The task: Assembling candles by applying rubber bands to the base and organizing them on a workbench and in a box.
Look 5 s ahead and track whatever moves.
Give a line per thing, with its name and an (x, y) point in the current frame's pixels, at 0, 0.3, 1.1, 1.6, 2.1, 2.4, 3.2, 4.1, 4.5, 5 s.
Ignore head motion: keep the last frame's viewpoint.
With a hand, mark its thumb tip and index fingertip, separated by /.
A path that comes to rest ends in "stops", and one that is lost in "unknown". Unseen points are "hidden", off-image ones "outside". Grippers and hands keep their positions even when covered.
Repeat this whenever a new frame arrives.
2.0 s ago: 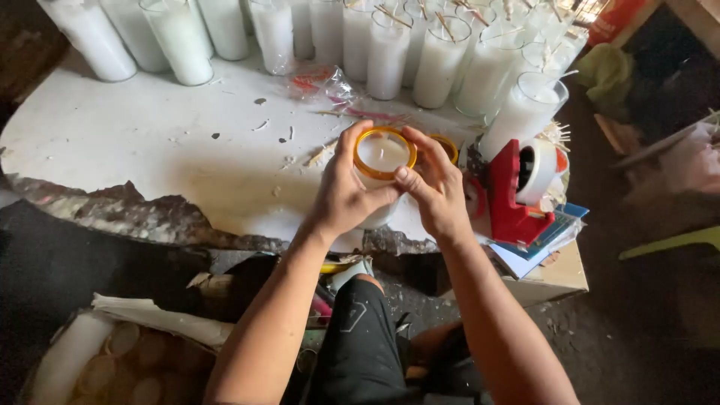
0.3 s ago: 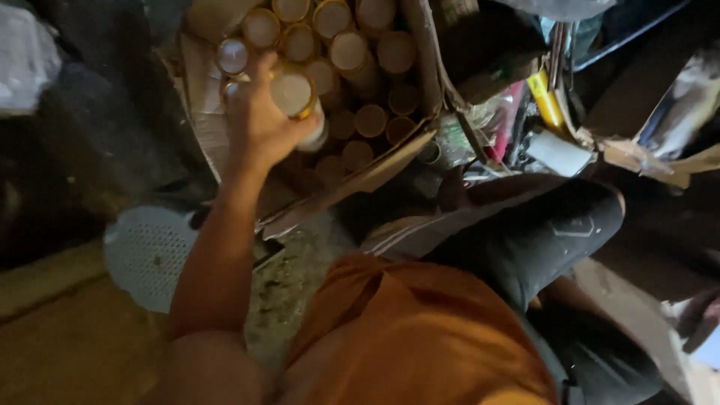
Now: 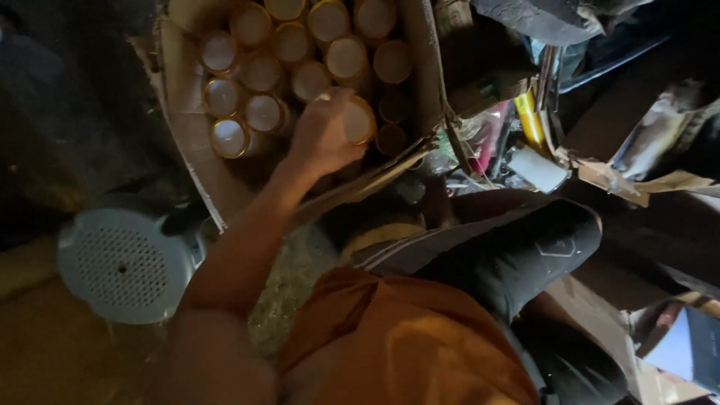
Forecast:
white glass candle with orange rim: (352, 121) (398, 105) hidden hidden hidden hidden hidden hidden hidden hidden
left hand: (360, 145)/(353, 92) (392, 113)/(399, 76) (400, 108)/(398, 88) outside unknown

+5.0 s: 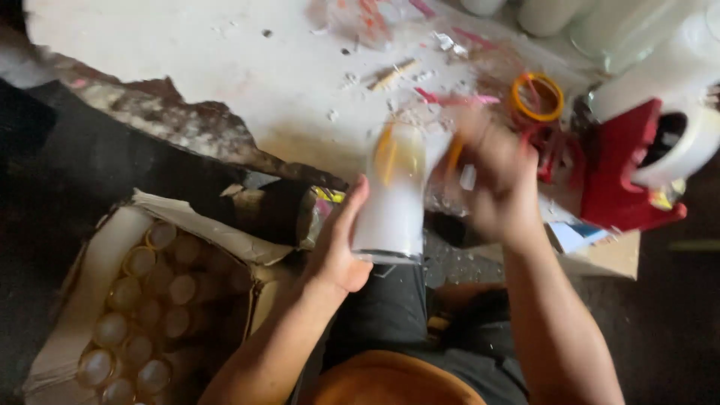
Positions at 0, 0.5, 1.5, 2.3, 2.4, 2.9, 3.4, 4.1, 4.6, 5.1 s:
white candle in clear glass: (391, 194) (396, 200) (409, 111) (384, 174) (377, 179) (376, 190) (367, 185) (347, 184) (347, 213) (336, 216)
orange plastic ring lid: (450, 158) (415, 163) (503, 129) (453, 134) (446, 134) hidden hidden hidden (437, 128) (423, 138)
left hand: (359, 186)/(384, 171) (369, 212)/(381, 195) (441, 110)/(406, 104) (384, 224)/(323, 168) (370, 224)/(323, 180) (348, 221)/(316, 185) (319, 198)/(333, 206) (288, 199)/(338, 214) (287, 226)/(331, 207) (283, 224)/(348, 208)
right hand: (431, 188)/(452, 119) (433, 164)/(447, 107) (496, 149)/(560, 110) (470, 154)/(542, 98) (448, 166)/(501, 107) (448, 159)/(505, 101) (455, 174)/(484, 144) (450, 162)/(482, 116) (435, 167)/(470, 104) (430, 177)/(457, 113)

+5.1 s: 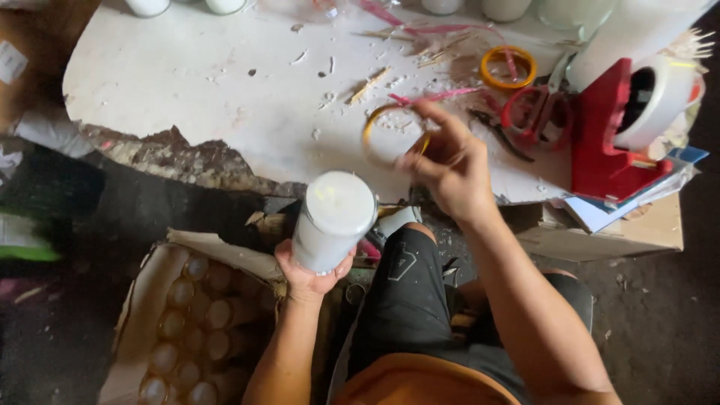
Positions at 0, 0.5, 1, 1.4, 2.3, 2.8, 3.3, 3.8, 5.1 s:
white candle in clear glass: (333, 223) (338, 228) (359, 228) (368, 233) (425, 149) (484, 139) (479, 131) (477, 124) (476, 119)
orange plastic ring lid: (396, 137) (397, 151) (421, 132) (419, 176) (546, 134) (596, 114) (495, 99) (490, 94) (489, 89)
left hand: (284, 237)/(342, 213) (291, 243)/(351, 222) (296, 243)/(344, 225) (306, 249)/(348, 234) (406, 161)/(394, 126) (498, 179)/(488, 50) (503, 156)/(471, 61) (497, 149)/(481, 61) (497, 136)/(459, 55)
right hand: (399, 171)/(412, 109) (405, 190)/(427, 124) (413, 178)/(434, 114) (421, 203)/(451, 124) (568, 145)/(605, 105) (629, 108)/(614, 87) (527, 71)/(507, 60) (524, 67)/(508, 53) (518, 110)/(542, 66)

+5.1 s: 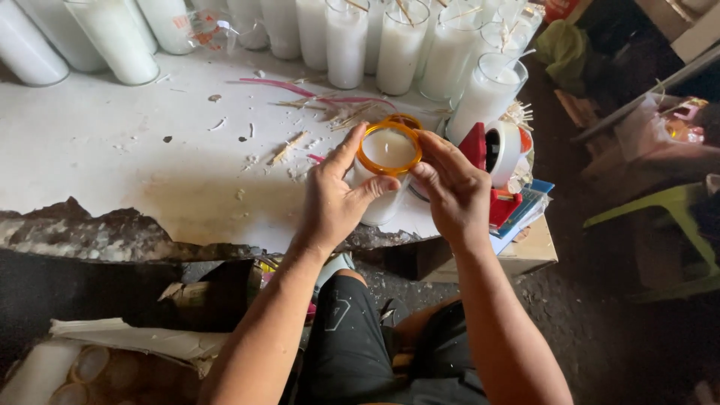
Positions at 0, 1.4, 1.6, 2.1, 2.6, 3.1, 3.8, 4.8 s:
white candle in clear glass: (384, 172) (389, 170) (388, 171) (388, 171) (388, 171) (388, 171) (388, 171) (392, 157)
strip of clear tape: hidden hidden hidden hidden (509, 289) (506, 283) (424, 185) (446, 206)
left hand: (400, 185)/(362, 123) (410, 183)/(361, 121) (389, 201)/(349, 170) (506, 224)/(518, 242) (491, 197)/(512, 217) (491, 217)/(499, 221) (352, 167)/(352, 154) (429, 156)/(362, 109)
right hand: (412, 164)/(424, 131) (415, 168)/(430, 129) (513, 185)/(533, 150) (514, 190)/(550, 154) (519, 373)/(559, 354) (516, 332)/(537, 308) (488, 203)/(494, 200) (461, 234)/(464, 217)

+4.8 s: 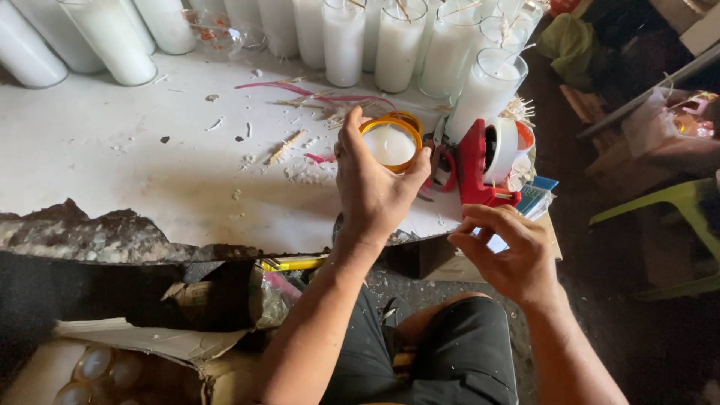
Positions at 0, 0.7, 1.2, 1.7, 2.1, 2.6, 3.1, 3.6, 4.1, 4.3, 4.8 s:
white candle in clear glass: (387, 155) (364, 179) (369, 168) (364, 175) (368, 179) (370, 173) stops
orange plastic ring lid: (389, 144) (364, 160) (371, 153) (366, 154) (372, 154) stops
strip of clear tape: (441, 205) (385, 140) (394, 197) (395, 177) hidden hidden hidden hidden hidden hidden hidden
strip of clear tape: hidden hidden hidden hidden hidden hidden hidden (512, 290) (507, 274) (437, 235) (401, 188)
left hand: (424, 154)/(356, 107) (370, 194)/(364, 108) (393, 193)/(348, 122) (383, 201)/(353, 122) (368, 203)/(341, 109) (390, 197)/(355, 118) (509, 269)/(510, 257) (488, 200)/(515, 219) (476, 226)/(488, 227) (383, 212)/(380, 209) (337, 162)/(337, 149)
right hand: (457, 233)/(460, 216) (399, 156)/(399, 160) (404, 197)/(406, 189) (397, 169)/(416, 153) (409, 155)/(408, 126) (402, 150)/(394, 122) (509, 179)/(522, 165) (524, 366)/(567, 356) (525, 324)/(545, 302) (500, 264)/(516, 254) (457, 215)/(458, 207)

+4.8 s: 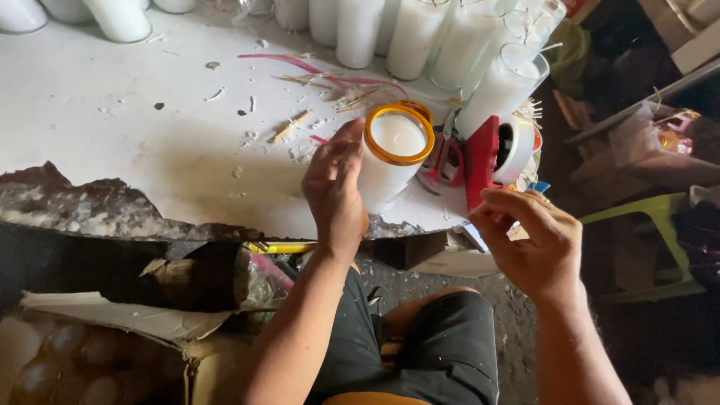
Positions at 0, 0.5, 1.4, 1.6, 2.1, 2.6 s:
orange plastic ring lid: (398, 135) (405, 136) (390, 146) (394, 148) (387, 151) (394, 143)
strip of clear tape: (423, 178) (431, 214) (412, 159) (432, 187) (423, 153) hidden
left hand: (359, 144)/(358, 131) (418, 184)/(367, 109) (406, 202)/(381, 107) (405, 191)/(396, 113) (388, 199)/(401, 121) (402, 202)/(375, 107)
right hand: (476, 210)/(481, 202) (457, 238)/(455, 232) (414, 175)/(417, 150) (446, 191)/(450, 189) (420, 155)/(441, 142) (437, 137)/(426, 115)

